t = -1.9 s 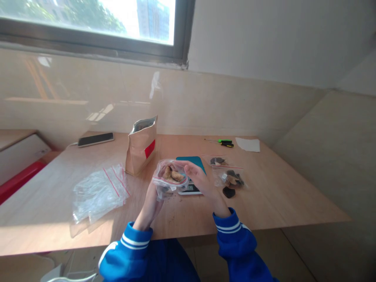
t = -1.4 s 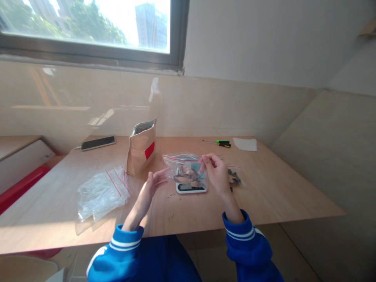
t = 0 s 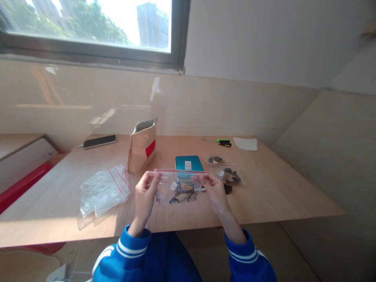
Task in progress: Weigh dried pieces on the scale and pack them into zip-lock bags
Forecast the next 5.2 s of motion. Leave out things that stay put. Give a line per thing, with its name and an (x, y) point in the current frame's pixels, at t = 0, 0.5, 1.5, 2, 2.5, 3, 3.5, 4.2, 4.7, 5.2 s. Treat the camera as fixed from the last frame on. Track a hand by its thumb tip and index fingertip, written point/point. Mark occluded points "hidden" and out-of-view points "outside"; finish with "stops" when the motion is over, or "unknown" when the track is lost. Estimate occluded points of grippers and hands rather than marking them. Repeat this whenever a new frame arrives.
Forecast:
left hand: (160, 174)/(159, 179) (155, 173)/(159, 171) (161, 170)/(161, 174) (163, 170)/(163, 174) (171, 172)/(170, 171) (172, 173)/(172, 173) (177, 176)/(177, 177) (180, 177)/(181, 177) (180, 177)/(181, 177) (183, 176)/(185, 177)
right hand: (200, 175)/(196, 177) (209, 173)/(203, 174) (202, 172)/(199, 172) (206, 169)/(202, 173) (196, 170)/(193, 172) (198, 170)/(195, 171) (189, 174)/(188, 175) (184, 179)/(183, 177) (185, 176)/(184, 178) (190, 175)/(187, 178)

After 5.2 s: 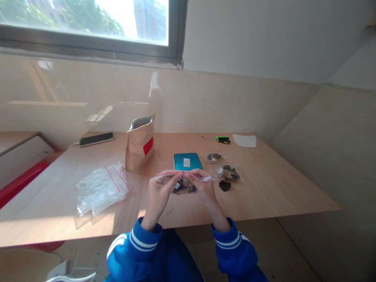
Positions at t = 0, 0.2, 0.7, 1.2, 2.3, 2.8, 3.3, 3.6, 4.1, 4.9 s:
clear zip-lock bag of dried pieces: (184, 184) (191, 188) (224, 165) (221, 160) (223, 158) stops
brown paper pouch with red label: (140, 144) (140, 144) (140, 144) (140, 144) (143, 144) (151, 164) (151, 167) (153, 165) (153, 158) (152, 155)
handful of brown and tan dried pieces: hidden hidden hidden hidden hidden hidden hidden hidden (179, 149) (183, 161)
left hand: (181, 174)/(183, 174) (178, 169)/(189, 181) (163, 171)/(179, 179) (152, 177)/(165, 187) (146, 127)/(145, 126) (138, 161)/(140, 150) (154, 179)/(156, 164) (150, 173)/(153, 159) (143, 152)/(147, 145) (141, 148)/(145, 143)
right hand: (188, 173)/(185, 175) (201, 173)/(193, 179) (231, 148)/(235, 147) (219, 158)/(220, 151) (199, 158)/(193, 147) (153, 183)/(153, 187) (144, 173)/(135, 166) (157, 175)/(145, 171) (180, 154)/(178, 145) (189, 157)/(185, 149)

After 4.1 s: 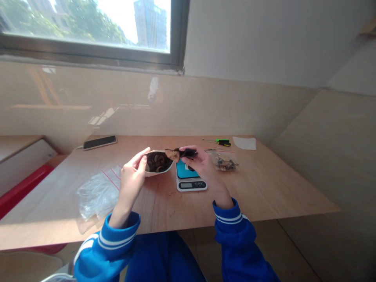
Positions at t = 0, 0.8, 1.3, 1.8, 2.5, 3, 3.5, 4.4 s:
brown paper pouch with red label: (156, 162) (155, 159) (155, 159) (156, 159) (155, 159) (160, 162) (153, 163) (146, 148)
handful of brown and tan dried pieces: (182, 154) (185, 164) stops
left hand: (148, 156)/(150, 150) (145, 153)/(148, 147) (145, 153)/(149, 147) (145, 153)/(148, 147) (144, 153)/(147, 148) (150, 162)/(153, 155) (156, 168)/(158, 158) (133, 134)/(135, 127)
right hand: (183, 159)/(180, 150) (190, 160)/(187, 152) (205, 167)/(200, 163) (186, 151)/(186, 150) (203, 170)/(195, 164) (169, 172)/(153, 177) (160, 166)/(155, 164) (211, 181)/(210, 173)

